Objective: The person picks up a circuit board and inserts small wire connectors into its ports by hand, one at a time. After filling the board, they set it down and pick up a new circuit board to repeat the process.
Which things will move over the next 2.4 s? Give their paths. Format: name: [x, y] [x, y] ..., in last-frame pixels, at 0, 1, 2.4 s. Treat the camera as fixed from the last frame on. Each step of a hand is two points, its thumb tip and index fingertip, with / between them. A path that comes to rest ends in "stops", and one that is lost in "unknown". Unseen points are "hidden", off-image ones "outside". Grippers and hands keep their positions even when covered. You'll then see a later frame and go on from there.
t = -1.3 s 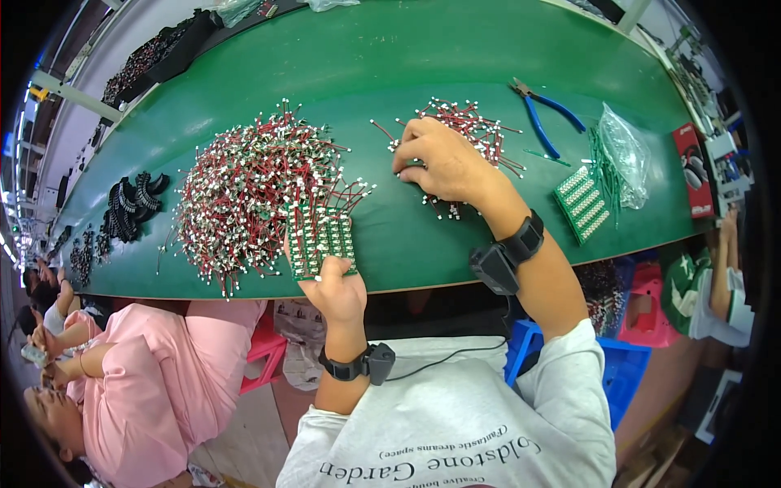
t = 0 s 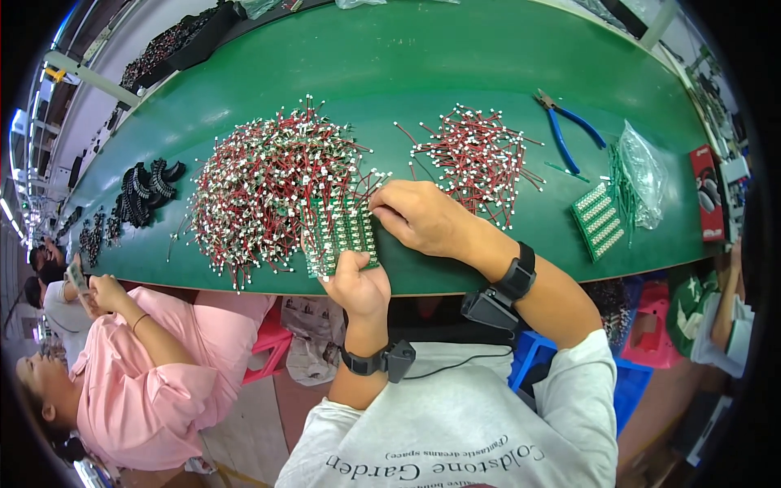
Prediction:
small red wire connector: [370, 206] [372, 212] [386, 213]
left hand: [362, 256]/[327, 219] [368, 257]/[313, 211] [361, 256]/[321, 212]
right hand: [378, 216]/[377, 206] [382, 217]/[382, 209] [399, 197]/[396, 191]

